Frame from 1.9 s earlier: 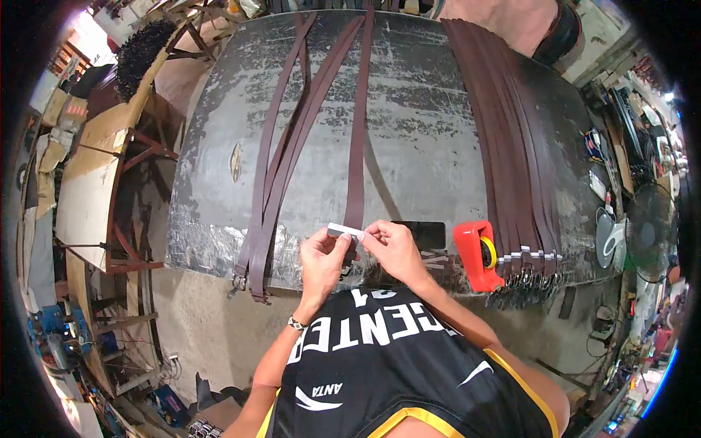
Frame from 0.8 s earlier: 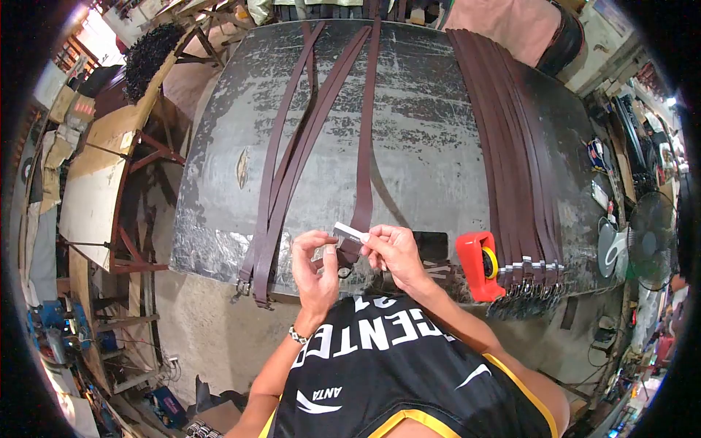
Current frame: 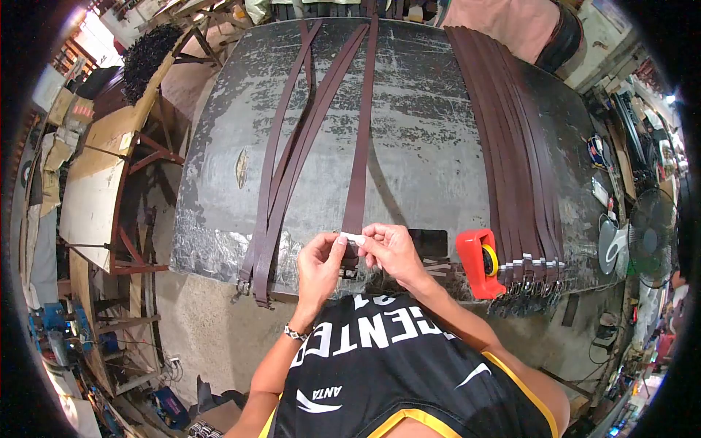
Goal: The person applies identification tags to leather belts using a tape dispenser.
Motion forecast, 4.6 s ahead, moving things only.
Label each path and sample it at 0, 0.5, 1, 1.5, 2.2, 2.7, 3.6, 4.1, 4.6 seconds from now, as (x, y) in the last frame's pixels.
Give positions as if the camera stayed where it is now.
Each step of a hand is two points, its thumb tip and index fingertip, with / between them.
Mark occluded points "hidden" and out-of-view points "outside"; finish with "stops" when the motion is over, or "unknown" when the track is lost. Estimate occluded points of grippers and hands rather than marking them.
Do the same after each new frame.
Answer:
brown leather belt: (364, 129) (362, 129) (360, 130) (356, 130) (358, 131) (367, 130) (346, 124) (352, 125) (352, 127)
white identification tag: (353, 238) (354, 237) (353, 238) (354, 239) (352, 241) (348, 233) (351, 219) (358, 223) (360, 223)
left hand: (343, 240)/(346, 240) (347, 241)/(351, 242) (344, 243)/(350, 243) (347, 244)/(351, 243) (346, 245)/(353, 245) (338, 239)/(351, 239) (352, 249)/(337, 210) (357, 249)/(338, 211) (359, 251)/(351, 219)
right hand: (360, 240)/(358, 243) (360, 243)/(364, 248) (361, 242)/(365, 248) (363, 240)/(363, 245) (360, 241)/(360, 247) (356, 230)/(341, 229) (358, 222)/(362, 215) (368, 225)/(369, 215) (370, 225)/(369, 217)

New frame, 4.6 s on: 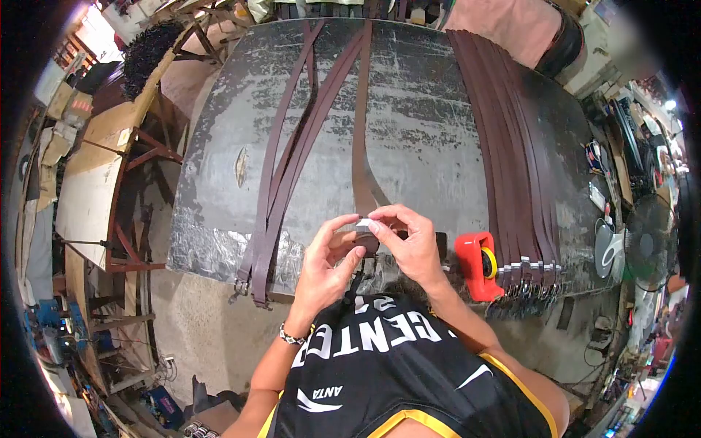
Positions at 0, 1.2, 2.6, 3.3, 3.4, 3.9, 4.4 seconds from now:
brown leather belt: (359, 127) (393, 129) (356, 178) (356, 172) (355, 171) (357, 163) (358, 143)
white identification tag: (365, 223) (358, 239) (347, 280) (348, 274) (349, 272) (347, 259) (354, 245)
left hand: (363, 251)/(356, 219) (354, 258)/(348, 236) unknown
right hand: (375, 226)/(374, 218) (367, 241)/(366, 237) (351, 280)/(353, 280) (355, 274)/(358, 265) (356, 271)/(357, 268) (352, 262)/(355, 263) (362, 250)/(368, 254)

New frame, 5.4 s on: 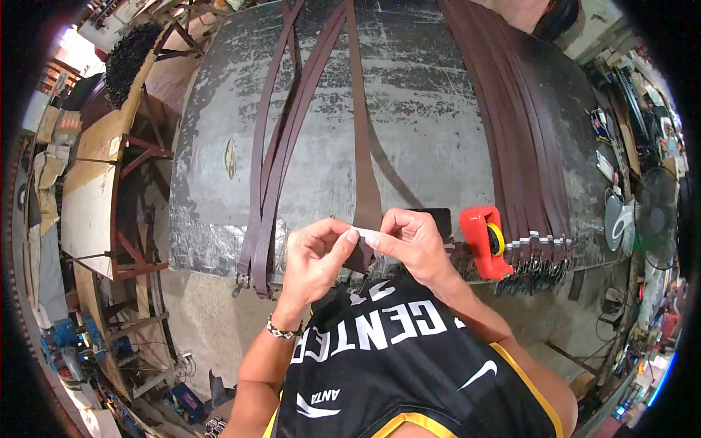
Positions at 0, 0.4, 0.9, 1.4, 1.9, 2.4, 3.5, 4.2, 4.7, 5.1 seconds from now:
brown leather belt: (360, 115) (356, 117) (355, 117) (350, 117) (356, 118) (391, 114) (414, 113) (416, 112) (419, 115) (420, 116)
white identification tag: (365, 233) (365, 235) (357, 234) (353, 235) (354, 235) (353, 229) (375, 233) (375, 233) (380, 234) (383, 234)
left hand: (354, 233)/(357, 236) (357, 238)/(360, 240) (347, 237)/(353, 237) (352, 250)/(356, 248) (350, 247)/(351, 242) (349, 238)/(352, 240) (371, 243)/(374, 246) (372, 242)/(375, 246) (376, 241)/(379, 248) (379, 241)/(380, 247)
right hand: (372, 240)/(383, 243) (373, 239)/(372, 243) (362, 236)/(370, 240) (361, 238)/(371, 241) (363, 239)/(372, 243) (428, 244)/(423, 249) (506, 270)/(507, 269) (511, 274)/(510, 276) (511, 279)/(509, 282) (509, 280)/(508, 281)

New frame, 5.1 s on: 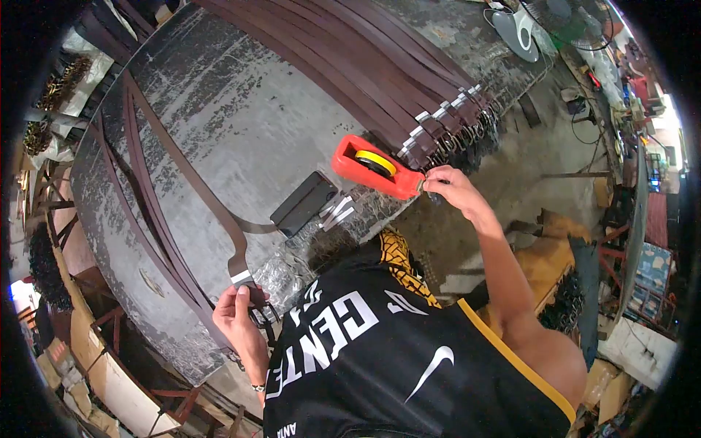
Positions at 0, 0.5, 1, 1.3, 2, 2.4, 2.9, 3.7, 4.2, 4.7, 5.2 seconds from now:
brown leather belt: (180, 160) (182, 159) (179, 176) (167, 202) (145, 220) stops
white identification tag: (241, 277) (243, 274) (241, 276) (234, 282) (236, 281) (237, 281) (240, 281) (241, 280) (236, 285) (230, 286) (234, 290)
piece of clear tape: (422, 184) (422, 184) (436, 187) (323, 217) (236, 284) (236, 285) (239, 283) hidden hidden hidden hidden
left hand: (241, 288)/(250, 287) (243, 285)/(251, 285) (243, 285)/(252, 286) (237, 294)/(244, 291) (243, 290)/(246, 287) (246, 289)/(249, 287) (246, 290)/(245, 285) (246, 291)/(249, 288) (242, 296)/(247, 292) (235, 299)/(239, 291) (230, 295)/(236, 293)
right hand: (427, 187)/(428, 186) (425, 185)/(425, 186) (443, 178)/(441, 177) (326, 216)/(323, 213) (236, 286)/(214, 257) (238, 286)/(217, 263) (241, 282)/(220, 264) (240, 281)/(228, 251) (239, 287)/(213, 247) (235, 284)/(240, 283) (238, 291)/(245, 289)

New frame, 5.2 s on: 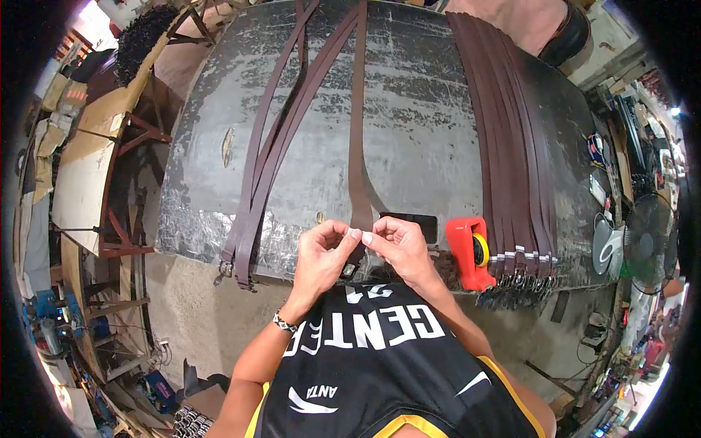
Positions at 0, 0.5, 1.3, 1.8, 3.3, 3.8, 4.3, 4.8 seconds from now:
brown leather belt: (356, 117) (357, 116) (357, 117) (358, 116) (362, 118) (397, 99) (417, 107) (489, 119)
white identification tag: (360, 233) (356, 235) (356, 232) (354, 233) (362, 233) (364, 231) (365, 234) (451, 236)
left hand: (356, 233)/(355, 237) (342, 229)/(349, 242) (348, 230)/(352, 240) (350, 232)/(351, 243) (356, 239)/(346, 238) (359, 229)/(351, 241) (353, 202)/(377, 208) (467, 223)/(473, 218)
right hand: (366, 237)/(368, 241) (362, 239)/(361, 240) (363, 235)/(364, 239) (358, 237)/(356, 239) (369, 236)/(373, 242) (372, 237)/(378, 240) (384, 237)/(382, 246) (452, 233)/(437, 237)

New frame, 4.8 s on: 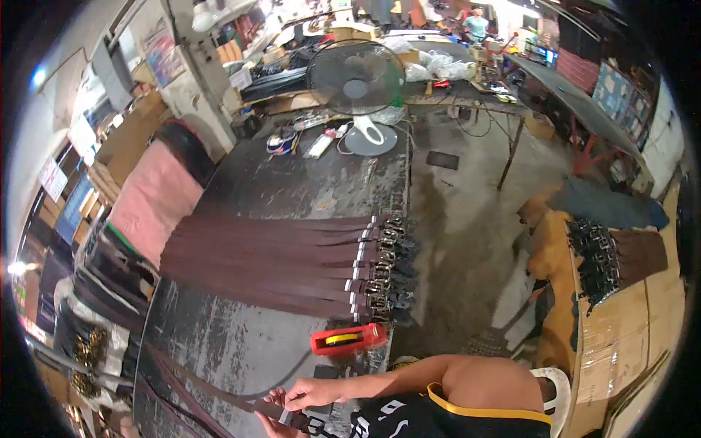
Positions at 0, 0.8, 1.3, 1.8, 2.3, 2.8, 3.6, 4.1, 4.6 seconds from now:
brown leather belt: (203, 384) hidden hidden (215, 368) (126, 318) (153, 222) (261, 273) (272, 274) (272, 274)
white identification tag: (286, 416) hidden hidden (387, 357) (453, 296) (340, 267) (376, 274) (359, 273) (359, 273)
left hand: (266, 419)/(272, 401) (256, 388)/(264, 382) unknown
right hand: (288, 411)/(294, 415) (301, 403)/(298, 402) unknown

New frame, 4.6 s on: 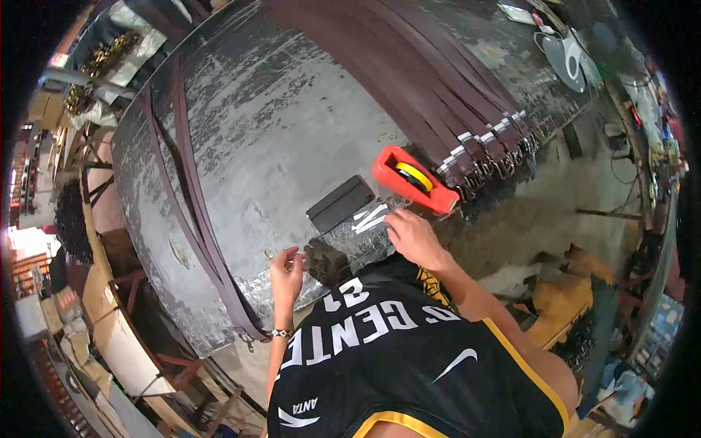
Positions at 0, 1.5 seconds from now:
brown leather belt: (197, 197) (179, 208)
left hand: (297, 257)/(296, 249) (217, 299)/(217, 294)
right hand: (393, 227)/(391, 220) (352, 216)/(356, 213)

